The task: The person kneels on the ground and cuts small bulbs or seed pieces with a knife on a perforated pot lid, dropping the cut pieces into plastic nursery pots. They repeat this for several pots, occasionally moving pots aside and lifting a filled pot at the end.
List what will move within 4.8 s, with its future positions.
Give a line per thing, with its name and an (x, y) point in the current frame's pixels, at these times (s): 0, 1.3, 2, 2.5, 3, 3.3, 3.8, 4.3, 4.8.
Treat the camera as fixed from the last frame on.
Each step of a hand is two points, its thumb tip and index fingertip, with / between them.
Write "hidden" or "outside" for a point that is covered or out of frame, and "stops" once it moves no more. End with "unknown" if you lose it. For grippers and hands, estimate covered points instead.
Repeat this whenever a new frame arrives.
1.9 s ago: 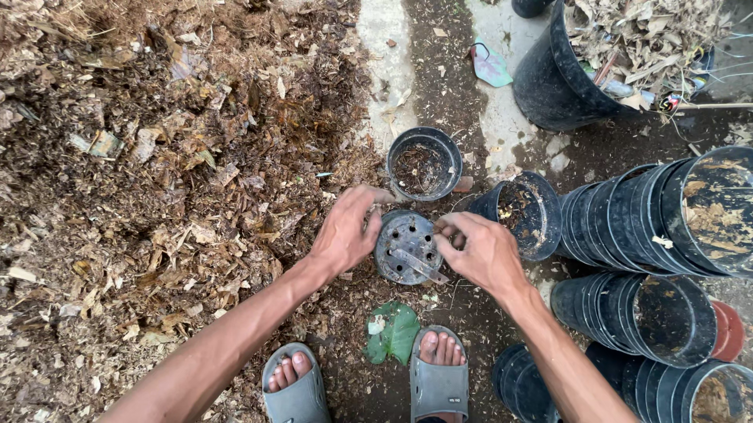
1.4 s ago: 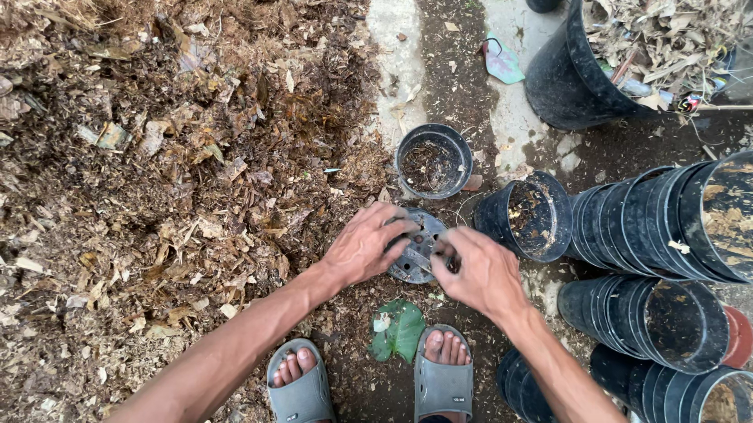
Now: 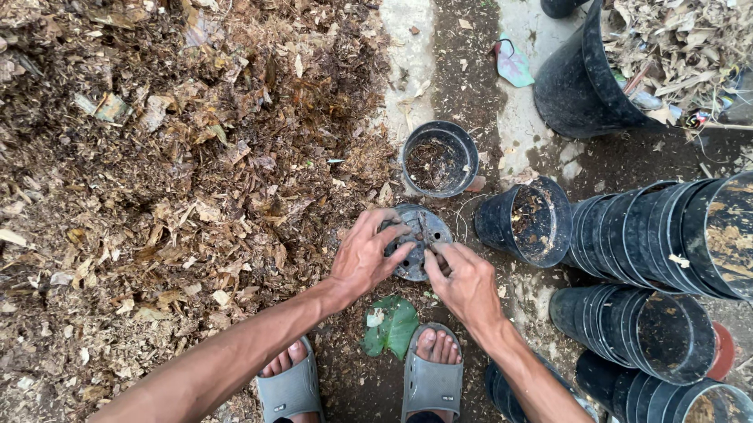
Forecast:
small metal knife: (427, 243) (431, 269) hidden hidden hidden (428, 275) stops
left hand: (410, 249)/(405, 228) (410, 244)/(405, 232) (389, 241)/(402, 234) (476, 208)/(490, 202) (464, 236)/(477, 231) (411, 172)/(421, 163) (400, 177)/(391, 144) (405, 190)/(397, 154) (399, 172)/(391, 144)
right hand: (432, 258)/(432, 247) (435, 288)/(437, 285) (420, 277)/(424, 251) unknown

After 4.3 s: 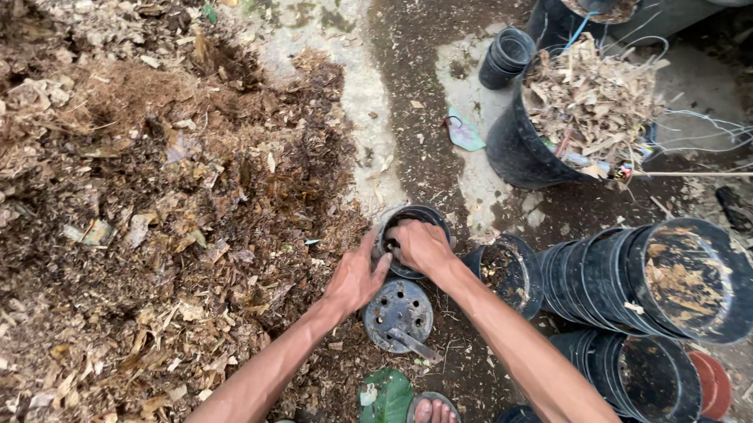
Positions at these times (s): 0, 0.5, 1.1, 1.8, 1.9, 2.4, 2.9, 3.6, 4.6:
small metal knife: (414, 344) (414, 344) (414, 344) (439, 311) (429, 319) (407, 309) (404, 311) (408, 320) (410, 314)
left hand: (385, 257)/(373, 222) (376, 240)/(366, 214) (384, 313)/(383, 294) (392, 308)/(387, 292) (393, 313)/(386, 296) (391, 310)/(385, 295) (388, 311)/(385, 296) (390, 314)/(387, 301) (394, 313)/(383, 293)
right hand: (401, 238)/(390, 244) (399, 246)/(396, 226) (400, 315)/(407, 290) (443, 332)/(443, 320) (437, 328)/(437, 318) (415, 326)/(414, 316) (409, 325)/(409, 320) (412, 326)/(410, 324) (417, 329)/(416, 321)

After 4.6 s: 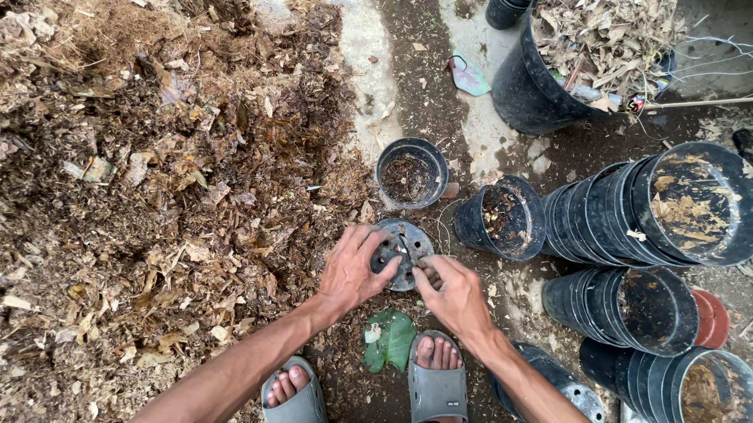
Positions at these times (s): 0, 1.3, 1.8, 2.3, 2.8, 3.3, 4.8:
small metal knife: (413, 260) (413, 266) (408, 267) (414, 282) stops
small bulb with white flesh: (401, 250) (405, 251) (403, 254) (404, 251) (399, 249) (384, 259) (514, 217)
left hand: (397, 260)/(387, 242) (392, 261)/(388, 249) (392, 263)/(390, 252) (390, 260)/(387, 250) (385, 257)/(381, 247) (365, 242)/(367, 242) (382, 190)/(365, 174)
right hand: (419, 275)/(418, 268) (412, 277)/(412, 270) (413, 276)/(413, 277) (421, 297)/(421, 295) (410, 265)/(407, 239) (400, 265)/(389, 247) (524, 219)/(524, 206)

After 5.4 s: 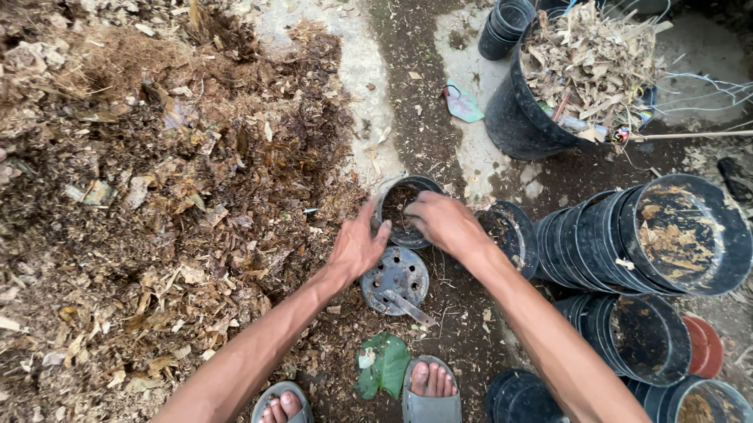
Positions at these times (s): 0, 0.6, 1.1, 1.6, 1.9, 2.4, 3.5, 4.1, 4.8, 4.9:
small brown soil-covered bulb: hidden hidden (407, 223) (414, 230) (417, 231) (419, 230) (419, 240) (411, 258) (401, 264) (401, 266)
left hand: (385, 224)/(374, 193) (384, 219)/(372, 196) (404, 237)/(402, 207) (404, 231)/(410, 216) (409, 236)/(414, 220) (407, 236)/(412, 213) (413, 249)/(417, 234) (387, 236)/(396, 220) (399, 260)/(408, 246) (396, 267)/(406, 249)
right hand: (418, 218)/(411, 204) (410, 204)/(405, 200) (418, 235)/(415, 224) (424, 240)/(417, 234) (423, 240)/(416, 234) (429, 236)/(416, 235) (424, 252)/(422, 240) (413, 271)/(414, 257) (414, 286)/(419, 279) (418, 305)/(429, 290)

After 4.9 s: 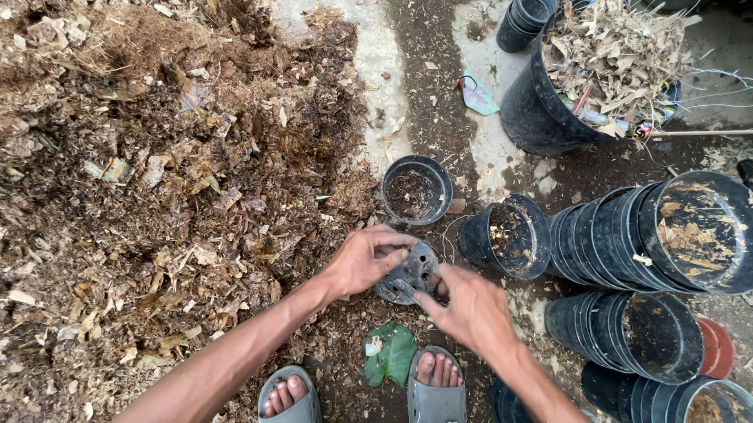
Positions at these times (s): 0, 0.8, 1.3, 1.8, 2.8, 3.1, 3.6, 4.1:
small metal knife: (411, 293) (432, 273) (415, 275) (413, 275) (420, 288) (409, 290) (426, 281) (423, 279)
small brown soil-covered bulb: (411, 257) (411, 268) stops
left hand: (406, 258)/(415, 240) (404, 275)/(407, 249) (400, 277)/(395, 264) (399, 277)/(395, 266) (394, 271)/(391, 261) (421, 243)/(420, 232) (421, 226)/(442, 216) (405, 285)/(403, 271)
right hand: (426, 297)/(437, 283) (434, 292)/(436, 283) (422, 296)/(421, 282) (422, 297)/(420, 280) (429, 301)/(424, 293) (417, 305)/(415, 296) (429, 297)/(429, 287) (426, 296)/(428, 287)

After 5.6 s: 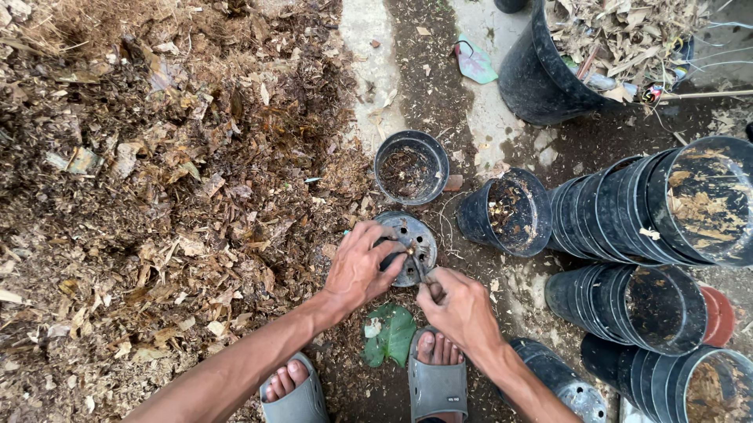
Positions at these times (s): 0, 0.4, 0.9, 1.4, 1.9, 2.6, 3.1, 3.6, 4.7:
small metal knife: (421, 271) (428, 251) (408, 233) (408, 233) (413, 245) (425, 248) (402, 261) (402, 264) (424, 251)
left hand: (401, 259)/(398, 247) (400, 258)/(397, 242) (399, 260)/(401, 245) (391, 258)/(391, 245) (385, 264)/(393, 251) (390, 270)/(383, 253) (390, 268)/(386, 255) (390, 267)/(385, 257) (392, 252)/(400, 242)
right hand: (429, 288)/(428, 291) (433, 269)/(435, 253) (409, 262)/(408, 245) (414, 266)/(409, 252) (419, 269)/(429, 244) (437, 274)/(435, 254) (414, 286)/(410, 272) (412, 284)/(405, 272) (435, 270)/(434, 260)

